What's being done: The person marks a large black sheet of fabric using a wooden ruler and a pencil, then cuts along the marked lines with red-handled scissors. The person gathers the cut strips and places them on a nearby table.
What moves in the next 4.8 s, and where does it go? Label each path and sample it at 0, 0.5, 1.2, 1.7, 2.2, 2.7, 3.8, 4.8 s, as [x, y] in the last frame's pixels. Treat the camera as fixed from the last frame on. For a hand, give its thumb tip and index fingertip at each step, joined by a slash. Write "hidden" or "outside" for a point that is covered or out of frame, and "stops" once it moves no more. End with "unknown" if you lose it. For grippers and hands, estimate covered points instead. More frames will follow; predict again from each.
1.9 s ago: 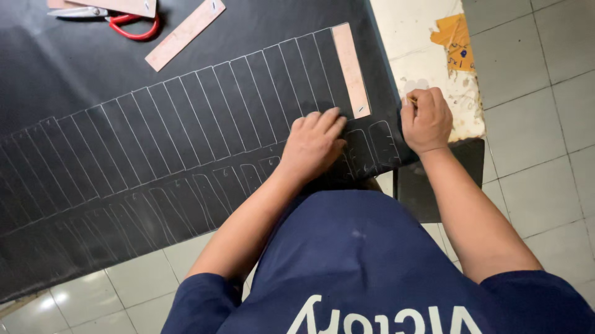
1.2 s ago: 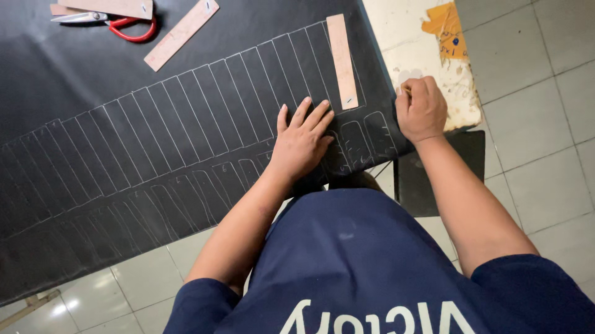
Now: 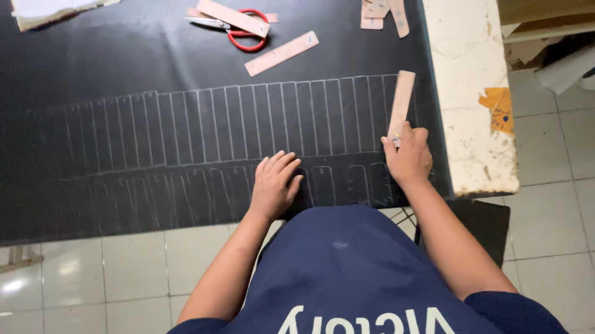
pink rectangular ruler template: [401, 107] [299, 134] [303, 129] stops
thin yellow pencil: [397, 137] [410, 111] [428, 76] [428, 66] [426, 72] [412, 70] [395, 71] [373, 72]
left hand: [300, 178]/[297, 161] [259, 150]/[250, 126] [267, 144]/[258, 122] [266, 142]/[258, 119] stops
right hand: [384, 140]/[403, 124] [336, 137]/[335, 135] [415, 70]/[417, 67] [414, 60]/[419, 60] [413, 66]/[416, 66] [401, 67]/[403, 67] [386, 68]/[387, 70] [362, 71]/[363, 70]

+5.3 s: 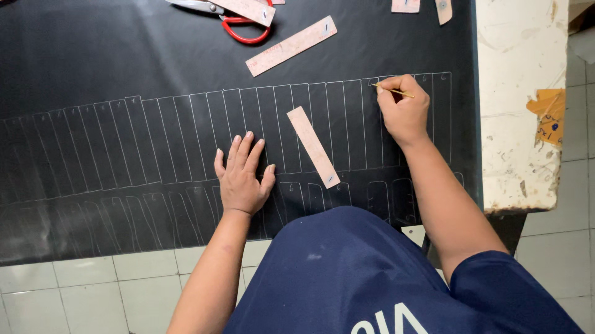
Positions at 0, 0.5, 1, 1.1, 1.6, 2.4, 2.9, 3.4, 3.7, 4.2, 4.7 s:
pink rectangular ruler template: [313, 148] [313, 148] [313, 148] [313, 148] [313, 148] [313, 148] [313, 148] [313, 148] [313, 148] [314, 149] [327, 151]
thin yellow pencil: [393, 90] [374, 90] [358, 92] [357, 89] [343, 93] [318, 90] [308, 94] [295, 93] [307, 103] [314, 160] [267, 130]
left hand: [272, 167]/[261, 141] [272, 166]/[261, 140] [271, 166]/[261, 139] [271, 166]/[260, 140] [270, 166]/[259, 139] [268, 164]/[258, 138] [267, 164]/[257, 138] [265, 165]/[254, 138] [266, 166]/[256, 139] [270, 179]/[257, 148] [152, 186]/[139, 163]
right hand: [381, 87]/[382, 87] [363, 88]/[363, 86] [346, 90]/[348, 88] [345, 88]/[345, 85] [333, 93]/[333, 91] [309, 90]/[309, 87] [299, 95]/[298, 91] [286, 94]/[284, 91] [295, 104]/[296, 103] [299, 161]/[304, 158] [257, 126]/[260, 126]

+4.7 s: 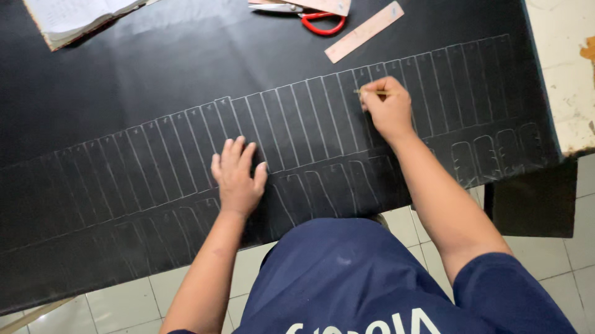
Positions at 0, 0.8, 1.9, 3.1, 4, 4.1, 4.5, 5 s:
thin yellow pencil: [375, 92] [355, 76] [327, 78] [288, 85] [254, 90] [249, 90] [243, 94] [230, 94]
left hand: [264, 165]/[251, 144] [251, 167]/[237, 145] [246, 164]/[232, 142] [238, 162]/[224, 139] [232, 162]/[219, 139] stops
right hand: [364, 90]/[367, 89] [341, 71]/[344, 72] [315, 79]/[319, 79] [277, 86]/[279, 86] [243, 93]/[245, 92] [239, 92]/[240, 90] [233, 96]/[233, 94] [221, 96]/[220, 94]

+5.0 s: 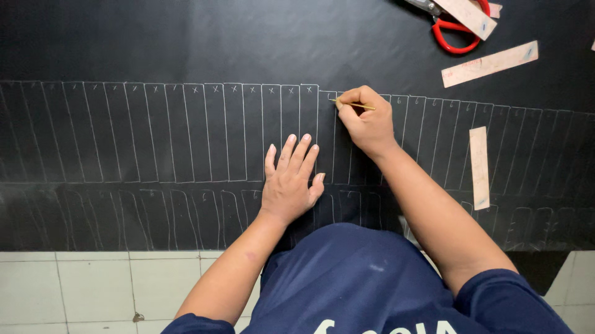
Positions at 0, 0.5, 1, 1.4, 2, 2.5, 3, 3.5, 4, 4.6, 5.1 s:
thin yellow pencil: [353, 104] [412, 157] hidden hidden hidden hidden hidden hidden hidden hidden hidden
large black fabric sheet: [332, 118] [332, 118] [332, 118] [332, 118] [374, 120] [400, 104] [423, 89] [359, 91] stops
left hand: [321, 176]/[315, 147] [335, 184]/[328, 155] [342, 196]/[337, 168] [371, 229]/[370, 207] [427, 270]/[419, 245] [522, 260]/[533, 236] outside outside outside outside outside
right hand: [341, 102]/[341, 100] [413, 151]/[398, 155] [515, 271]/[515, 259] outside outside outside outside/[590, 260] outside outside outside outside

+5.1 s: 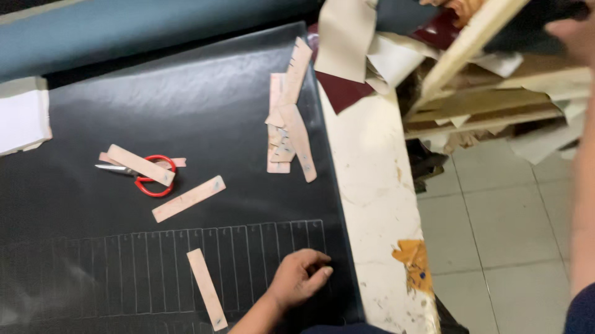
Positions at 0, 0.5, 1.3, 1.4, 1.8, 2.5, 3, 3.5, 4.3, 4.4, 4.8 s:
pink rectangular ruler template: [206, 289] [206, 289] [206, 289] [206, 289] [206, 289] [206, 289] [206, 289] [206, 289] [206, 282] [207, 281] [232, 277]
thin yellow pencil: hidden hidden [432, 288] hidden hidden hidden [290, 279] [293, 307] hidden hidden hidden
long black fabric strip: hidden hidden [483, 225] [458, 245] [362, 262] [302, 277] [259, 313] [263, 302] [269, 307] [269, 307] [271, 298]
left hand: [329, 270]/[329, 262] [326, 268]/[325, 260] outside/[379, 314] outside/[381, 326] [281, 318]/[300, 286] [245, 318]/[267, 317] [201, 328]/outside outside/[171, 322] outside/[173, 330] outside/[175, 331] [186, 333]/[181, 330]
right hand: [537, 26]/[548, 12] [518, 55]/[525, 44] [408, 318]/[410, 299] outside/[377, 306] outside/[338, 324] [290, 302]/[288, 308] [271, 284]/[277, 273] [277, 298]/[299, 297] [182, 302]/[200, 278] [182, 297]/[198, 276] [218, 288]/[223, 285]

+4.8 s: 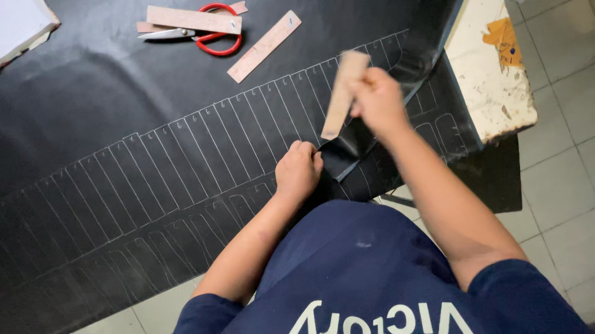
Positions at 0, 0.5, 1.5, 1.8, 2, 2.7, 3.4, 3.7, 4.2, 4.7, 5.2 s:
pink rectangular ruler template: [344, 95] [419, 133] [366, 148] [360, 153] stops
long black fabric strip: [411, 70] [419, 76] [397, 124] stops
left hand: [320, 154]/[314, 154] [348, 158]/[346, 128] [334, 182]/[347, 158] [331, 177]/[345, 164] [330, 175]/[345, 164] [338, 178]/[355, 149] [337, 179]/[356, 151] [339, 183]/[356, 154] [345, 169]/[362, 149] [349, 164]/[369, 140] [347, 166]/[370, 141]
right hand: [351, 84]/[352, 85] [446, 122]/[442, 127] [366, 165]/[378, 154] [356, 169]/[368, 160] [354, 169]/[366, 161] [361, 173]/[369, 158] [358, 178]/[365, 158] [357, 179]/[365, 159] [400, 130]/[392, 131] [389, 112]/[384, 113] [396, 120]/[395, 120]

